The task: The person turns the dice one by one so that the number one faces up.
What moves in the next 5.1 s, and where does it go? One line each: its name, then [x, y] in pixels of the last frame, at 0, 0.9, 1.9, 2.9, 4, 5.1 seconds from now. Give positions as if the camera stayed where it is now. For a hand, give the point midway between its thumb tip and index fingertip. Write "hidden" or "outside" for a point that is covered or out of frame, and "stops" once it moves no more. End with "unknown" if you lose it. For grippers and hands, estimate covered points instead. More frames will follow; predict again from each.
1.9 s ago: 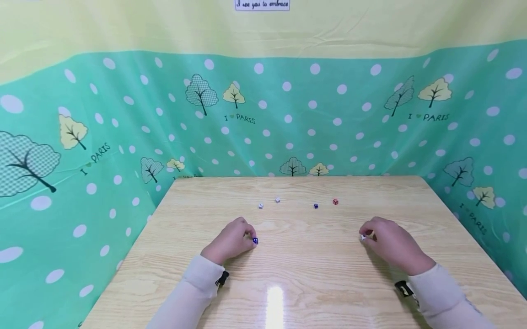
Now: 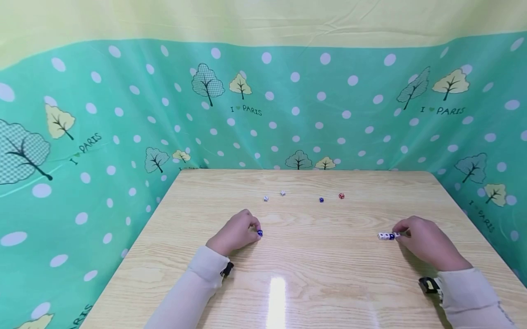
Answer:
blue die: [321, 199] [321, 199] [321, 199] [321, 200] [325, 217] [324, 245]
right hand: [397, 240] [396, 241] [347, 213] [320, 202] [325, 222] [323, 249]

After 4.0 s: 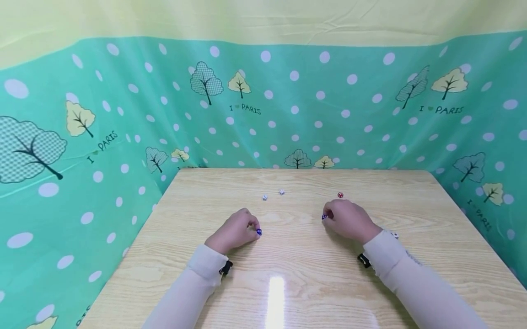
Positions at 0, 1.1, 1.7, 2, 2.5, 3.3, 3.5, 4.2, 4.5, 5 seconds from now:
blue die: [324, 217] [323, 244] [324, 243] [320, 243] [322, 246] stops
right hand: [323, 221] [322, 248] [320, 249] stops

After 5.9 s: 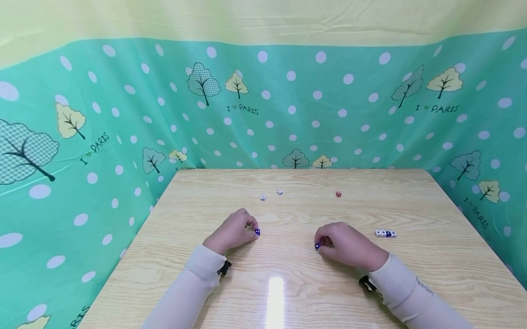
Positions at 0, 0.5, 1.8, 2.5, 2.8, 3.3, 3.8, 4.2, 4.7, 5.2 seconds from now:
blue die: [317, 246] [320, 246] [322, 244] [338, 239] [355, 237] [377, 230] [400, 227] [409, 229] [401, 233] [398, 234]
right hand: [316, 251] [319, 249] [319, 249] [336, 245] [353, 241] [375, 234] [398, 231] [408, 233] [401, 237] [397, 238]

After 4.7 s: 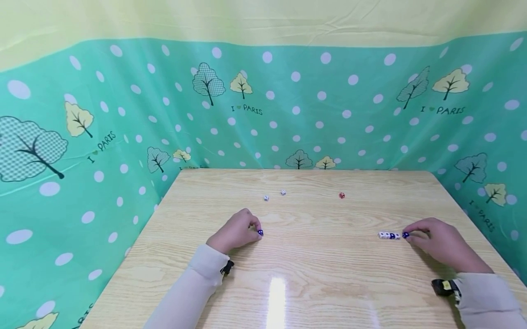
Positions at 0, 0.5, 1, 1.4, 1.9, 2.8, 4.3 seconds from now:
right hand: [405, 239] [401, 240] [401, 239] [390, 230] [404, 234] [394, 239] [348, 197]

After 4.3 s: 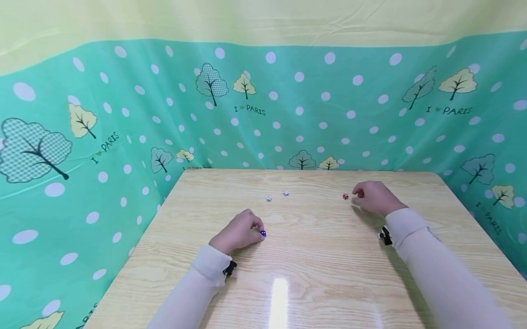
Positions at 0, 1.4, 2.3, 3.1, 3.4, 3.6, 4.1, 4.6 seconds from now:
red die: [346, 196] [342, 211] [328, 241] [327, 241] [327, 241] [324, 242] stops
right hand: [352, 199] [341, 216] [325, 246] [324, 247] stops

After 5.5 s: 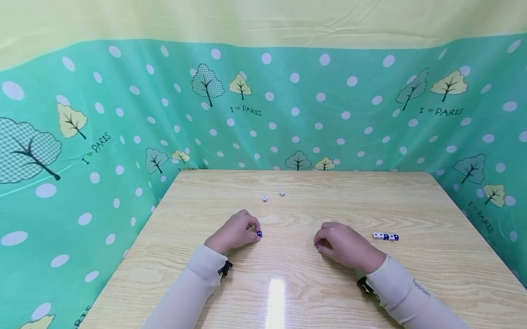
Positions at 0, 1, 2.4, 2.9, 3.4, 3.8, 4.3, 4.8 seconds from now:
red die: [318, 246] [319, 247] [317, 247] [316, 246] [317, 248] [317, 248] [318, 247] [334, 243]
right hand: [315, 251] [319, 253] [315, 253] [315, 253] [316, 254] [314, 254] [315, 254] [331, 249]

